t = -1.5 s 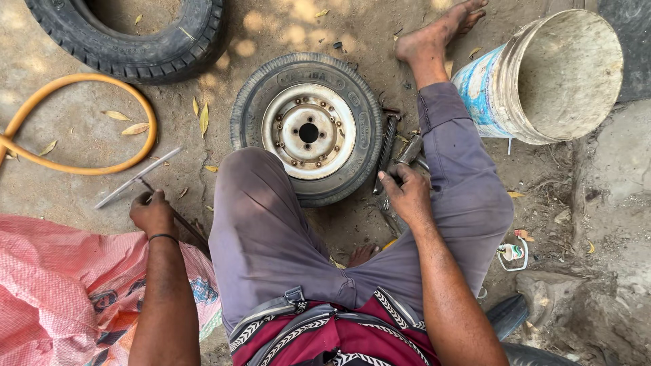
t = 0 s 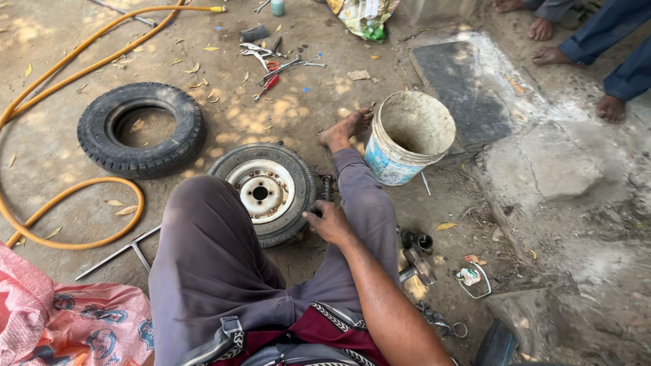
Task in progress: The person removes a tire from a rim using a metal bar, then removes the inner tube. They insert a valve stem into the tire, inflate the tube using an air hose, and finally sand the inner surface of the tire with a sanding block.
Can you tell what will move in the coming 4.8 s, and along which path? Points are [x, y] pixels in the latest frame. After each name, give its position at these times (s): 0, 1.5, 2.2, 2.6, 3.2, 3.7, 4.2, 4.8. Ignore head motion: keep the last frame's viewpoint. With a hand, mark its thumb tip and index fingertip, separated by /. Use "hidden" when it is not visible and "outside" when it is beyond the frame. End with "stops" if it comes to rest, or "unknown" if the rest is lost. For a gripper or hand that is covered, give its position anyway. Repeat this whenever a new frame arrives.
small worn tire: [261, 194] [261, 194] [261, 194] [261, 194] [268, 209] [264, 206] [261, 157] [268, 184]
white ring-shaped rim half: [260, 191] [260, 191] [260, 191] [260, 191] [269, 207] [264, 204] hidden hidden
rusty rim half with hub and studs: [260, 193] [260, 193] [260, 193] [260, 193] [269, 208] [264, 206] [261, 131] [266, 186]
left hand: [225, 287]/[225, 284] [264, 161]/[258, 155] [252, 166]/[248, 162] [246, 172]/[243, 166] [219, 181]/[209, 202] [210, 177]/[203, 203] [172, 125]/[190, 129] [243, 188]/[223, 162]
right hand: [305, 214]/[312, 217] [331, 190]/[337, 180] [342, 183]/[350, 174] [333, 180]/[337, 176] [337, 193]/[339, 208] [333, 193]/[318, 199] [355, 139]/[342, 145] [329, 182]/[340, 194]

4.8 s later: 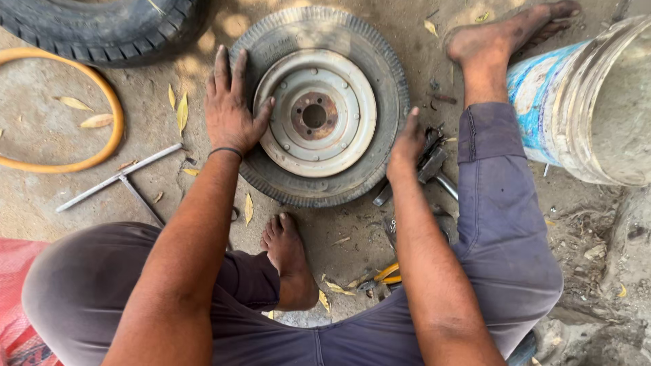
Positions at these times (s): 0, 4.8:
small worn tire: [317, 107] [144, 82]
left hand: [274, 99]/[242, 44] [142, 45]/outside
right hand: [411, 109]/[415, 117] [321, 127]/[321, 127]

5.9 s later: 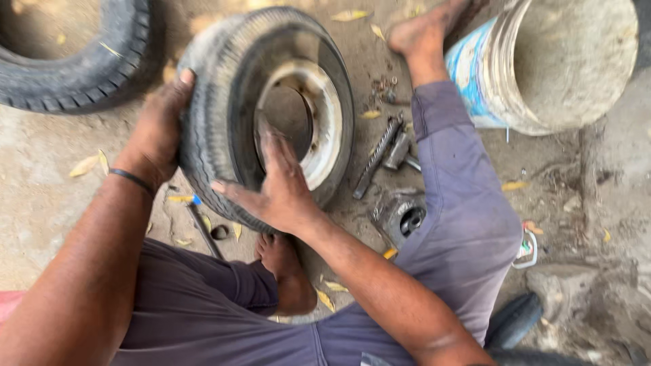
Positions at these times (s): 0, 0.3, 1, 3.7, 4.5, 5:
small worn tire: [267, 120] [273, 122] [262, 126] [346, 89] [255, 101] [231, 99]
white ring-shaped rim half: [298, 124] [307, 120] [295, 118] hidden [262, 96] [235, 99]
left hand: [189, 74]/[212, 75] [189, 66]/[218, 63] [170, 75]/[197, 70] [192, 78]/[189, 70] [173, 91]/[172, 91] [246, 60]/[225, 53]
right hand: [224, 187]/[270, 112] [279, 152]/[323, 104] [229, 217]/[273, 129] [311, 72]/[349, 19] [257, 197]/[249, 148] [244, 223]/[231, 219]

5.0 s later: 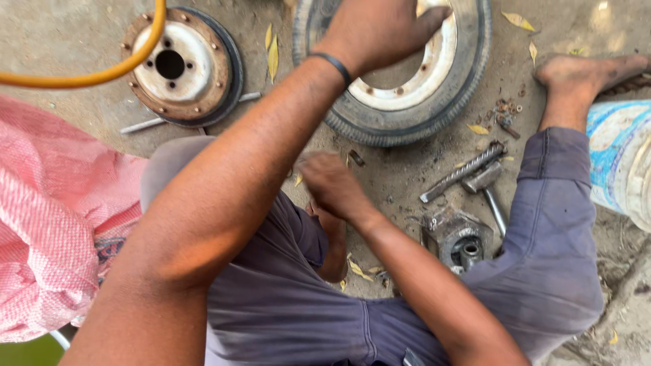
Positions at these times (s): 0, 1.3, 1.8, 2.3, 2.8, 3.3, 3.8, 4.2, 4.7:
small worn tire: [393, 49] [385, 40] [382, 41] [377, 43] [371, 46] [377, 41] [379, 38] [386, 44] [383, 47]
white ring-shaped rim half: [397, 51] [388, 42] [384, 41] [380, 44] [375, 45] [380, 42] [380, 37] [391, 45] [387, 47]
metal pry bar: hidden [464, 156] [441, 143] [431, 148] [457, 144] [444, 144] [438, 139] [430, 157] [413, 158]
left hand: [443, 18]/outside [412, 131]/[393, 97] [406, 135]/[387, 101] [404, 137]/[392, 89] [399, 134]/[386, 89] [395, 120]/[365, 95] [396, 112]/[365, 94] [393, 132]/[381, 103] [393, 125]/[374, 101]
right hand: [311, 173]/[301, 163] [466, 190]/[471, 162] [445, 174]/[454, 161] [428, 171]/[434, 182] [453, 163]/[455, 145] [437, 159]/[446, 164] [438, 166]/[449, 181] [442, 178]/[448, 171] [413, 184]/[419, 182]

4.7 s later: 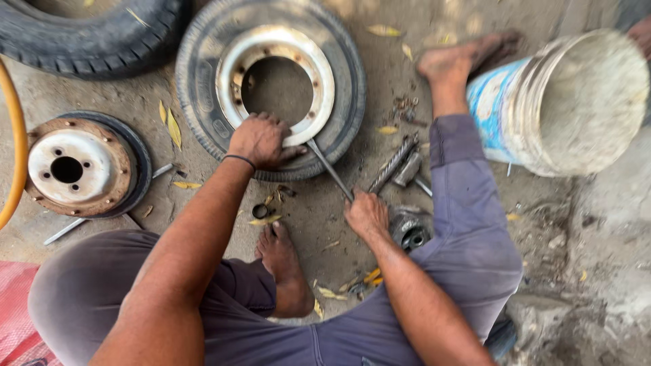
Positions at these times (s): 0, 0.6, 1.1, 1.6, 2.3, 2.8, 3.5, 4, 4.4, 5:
small worn tire: [271, 87] [272, 83] [274, 87] [273, 89] [268, 91] [262, 107] [262, 106] [266, 119] stops
white ring-shaped rim half: [275, 86] [275, 84] [278, 86] [274, 85] [272, 91] [265, 107] [264, 109] [272, 120] [270, 119] [270, 125]
metal pry bar: [334, 175] [337, 184] [335, 139] [324, 167] [372, 160] [346, 146] [339, 111] [364, 169] [370, 151] [366, 152]
left hand: [304, 152]/[284, 134] [299, 159]/[282, 132] [299, 164]/[280, 139] [323, 133]/[290, 126] [323, 150]/[286, 143] [337, 154]/[298, 125] [334, 157]/[296, 126] [333, 177]/[304, 152] [331, 177]/[300, 143] [300, 196]/[288, 172]
right hand: [346, 197]/[353, 193] [349, 205]/[352, 182] [363, 144]/[367, 130] [314, 182]/[329, 186] [383, 188]/[387, 172] [356, 167]/[358, 155] [357, 128]/[364, 118] [393, 184]/[395, 182] [375, 162]/[378, 154] [380, 148]/[385, 139]

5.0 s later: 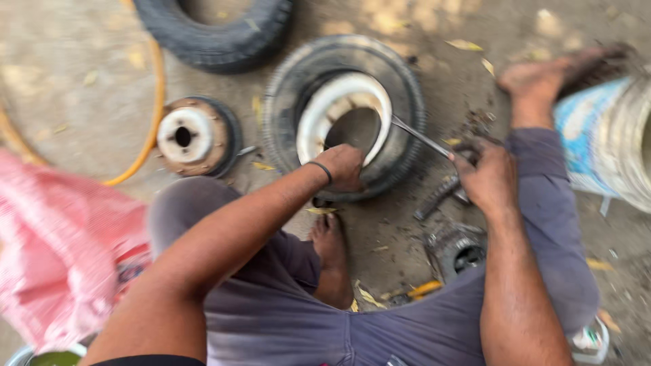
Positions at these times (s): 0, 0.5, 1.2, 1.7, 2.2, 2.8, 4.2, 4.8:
small worn tire: [344, 117] [344, 117] [341, 117] [357, 97] [369, 81] [403, 94] [383, 61] [388, 65]
white ring-shaped rim half: [344, 122] [247, 90] [211, 140] stops
metal pry bar: [427, 141] [440, 200] [414, 250] [411, 243] [407, 237] [376, 244] hidden hidden
black rubber inner tube: hidden hidden hidden hidden hidden hidden [428, 249] [383, 198]
left hand: [360, 192]/[352, 170] [245, 135]/[236, 121] [368, 199]/[358, 147] [399, 139]/[367, 70] [363, 115]/[336, 12] [437, 163]/[438, 65] [397, 102]/[385, 14] [418, 70]/outside
right hand: [446, 154]/[453, 146] [452, 208]/[453, 196] [429, 245]/[432, 236] [423, 225]/[427, 214] [414, 193]/[423, 183] [406, 102]/[397, 85] [437, 263]/[437, 243] [381, 248]/[388, 238]

